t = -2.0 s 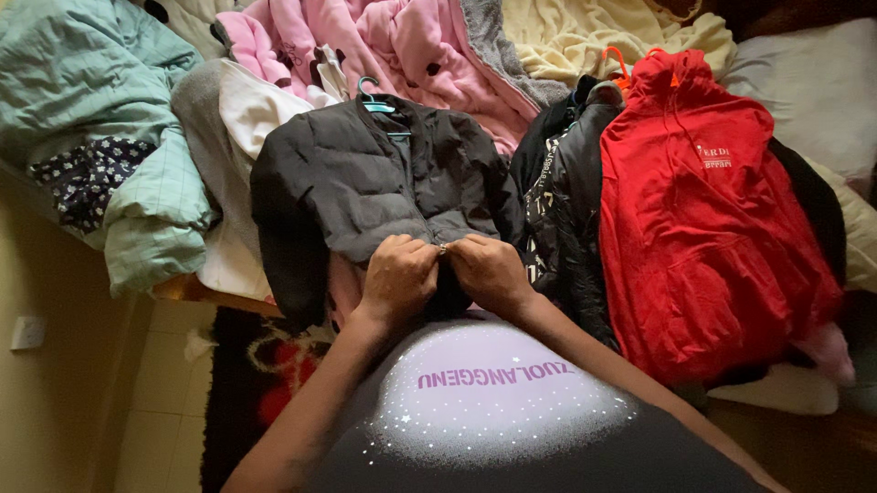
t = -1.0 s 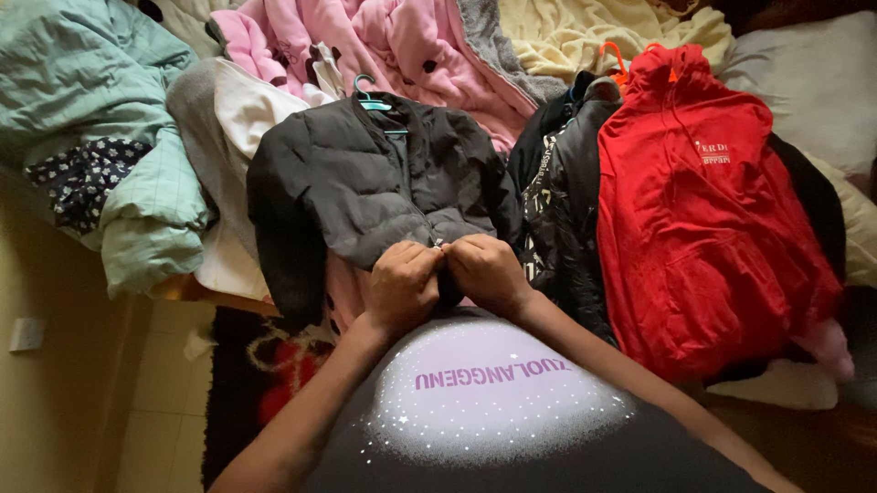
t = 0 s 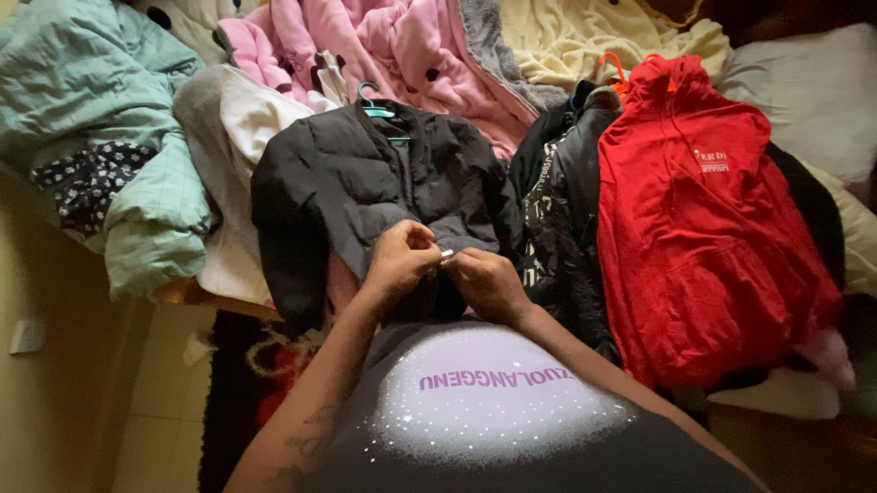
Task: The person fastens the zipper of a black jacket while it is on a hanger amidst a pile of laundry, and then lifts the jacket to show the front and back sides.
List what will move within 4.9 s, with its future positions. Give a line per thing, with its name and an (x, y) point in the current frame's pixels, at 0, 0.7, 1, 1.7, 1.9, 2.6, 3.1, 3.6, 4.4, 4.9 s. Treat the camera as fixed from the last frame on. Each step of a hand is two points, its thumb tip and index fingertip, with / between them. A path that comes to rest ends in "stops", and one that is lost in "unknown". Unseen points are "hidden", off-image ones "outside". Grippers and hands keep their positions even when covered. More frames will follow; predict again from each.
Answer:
left hand: (439, 251)/(434, 245) (435, 255)/(434, 247) (434, 252)/(431, 242) (442, 262)/(436, 256) (443, 258)/(438, 254) (437, 252)/(432, 242) (444, 279)/(425, 258) (436, 262)/(438, 254) (440, 277)/(437, 274) (445, 273)/(443, 268)

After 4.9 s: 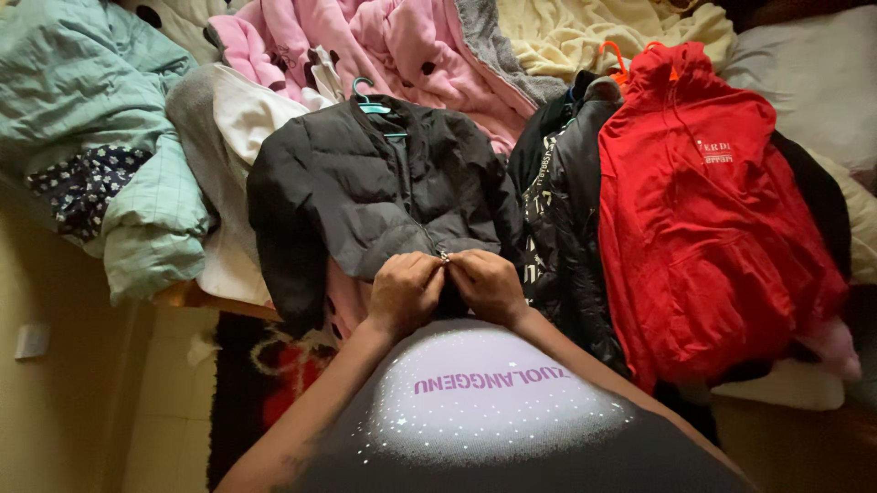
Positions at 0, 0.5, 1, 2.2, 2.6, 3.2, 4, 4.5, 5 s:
left hand: (441, 272)/(439, 267) (437, 268)/(436, 259) (441, 273)/(435, 275) (440, 259)/(448, 255) (439, 260)/(439, 254) (433, 256)/(431, 252) (437, 257)/(434, 254) (429, 254)/(428, 252) (417, 246)/(412, 243)
right hand: (450, 266)/(450, 258) (449, 267)/(449, 262) (450, 273)/(452, 271) (456, 275)/(450, 271) (458, 270)/(455, 268) (460, 271)/(467, 272) (456, 263)/(453, 272) (458, 270)/(458, 281) (464, 272)/(460, 279)

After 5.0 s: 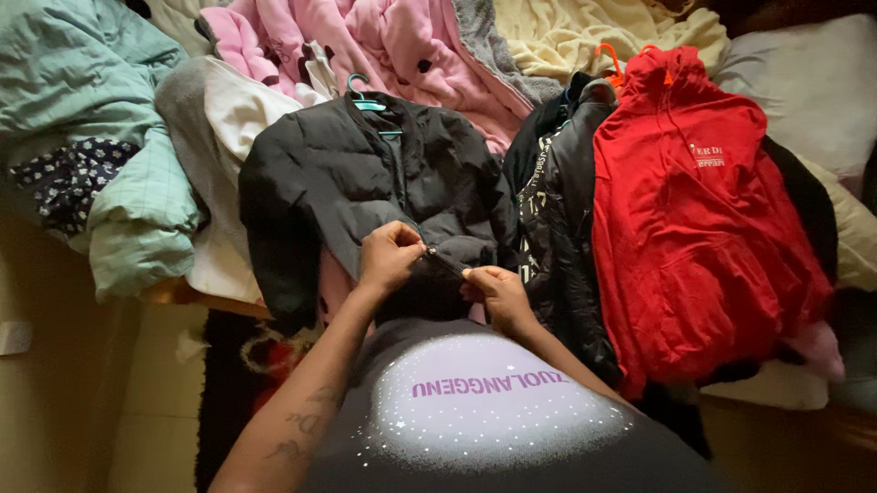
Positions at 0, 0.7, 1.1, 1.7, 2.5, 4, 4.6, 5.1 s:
black zip jacket: (381, 193) (385, 193) (387, 201) (381, 208) (368, 205) (378, 225) (391, 225) (391, 209)
teal plastic hanger: (369, 104) (369, 104) (369, 104) (365, 113) (340, 113) (368, 180) (388, 201) (356, 126)
left hand: (421, 244)/(416, 242) (380, 207)/(377, 209) (355, 179)/(351, 180) (379, 211)/(378, 212) (383, 207)/(385, 206) (359, 206)/(356, 206) (381, 211)/(381, 200) (356, 122)/(353, 125)
right hand: (468, 272)/(463, 278) (478, 306)/(483, 315) (489, 309)/(494, 321) (494, 288)/(503, 286) (416, 291)/(435, 286) (392, 275)/(413, 278) (393, 292)/(418, 287) (432, 292)/(456, 297)

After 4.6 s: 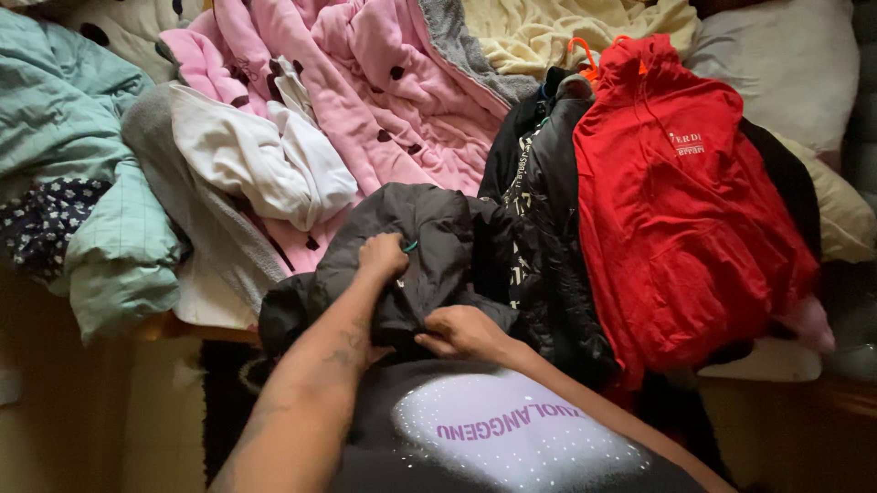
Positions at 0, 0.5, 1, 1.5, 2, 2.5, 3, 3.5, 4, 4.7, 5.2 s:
black zip jacket: (411, 271) (410, 258) (456, 273) (557, 289) (684, 263) (705, 279) (665, 277) (683, 251) (637, 236) (634, 199) (577, 202)
teal plastic hanger: (407, 251) (367, 184) (436, 161) (523, 122) (597, 53) (646, 62) (619, 56) (674, 70) (605, 37) (500, 11) (556, 28)
left hand: (400, 257)/(398, 246) (369, 177)/(366, 181) (425, 133)/(432, 136) (604, 39)/(597, 50) outside (747, 62)/(622, 91) (763, 105)/(662, 100) (578, 116)/(543, 78) (645, 60)/(585, 34) (541, 59)/(491, 36) (593, 64)/(532, 31)
right hand: (420, 343)/(444, 335) (460, 341)/(485, 343) (474, 366)/(499, 359) (700, 201)/(767, 142) outside outside (741, 142)/(817, 102) (830, 106)/outside (828, 157)/outside outside (831, 209)/(872, 152)

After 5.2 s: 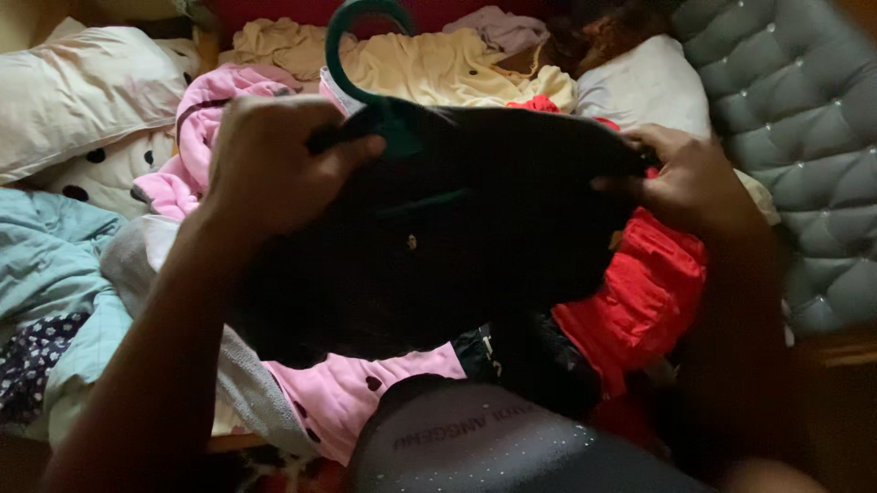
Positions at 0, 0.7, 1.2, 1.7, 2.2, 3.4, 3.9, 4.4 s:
black zip jacket: (425, 233) (465, 249) (565, 240) (612, 293) (663, 352) (748, 443) (749, 414) (772, 382)
teal plastic hanger: (397, 130) (464, 131) (614, 106) (772, 146) outside outside outside outside
left hand: (375, 149)/(339, 141) (429, 159)/(392, 124) (379, 223)/(365, 204) (429, 330)/(424, 324) (452, 333)/(457, 332) (687, 197)/(738, 19) (717, 391)/(791, 376) outside
right hand: (596, 187)/(612, 145) (541, 144)/(574, 131) (752, 123)/(800, 112) unknown

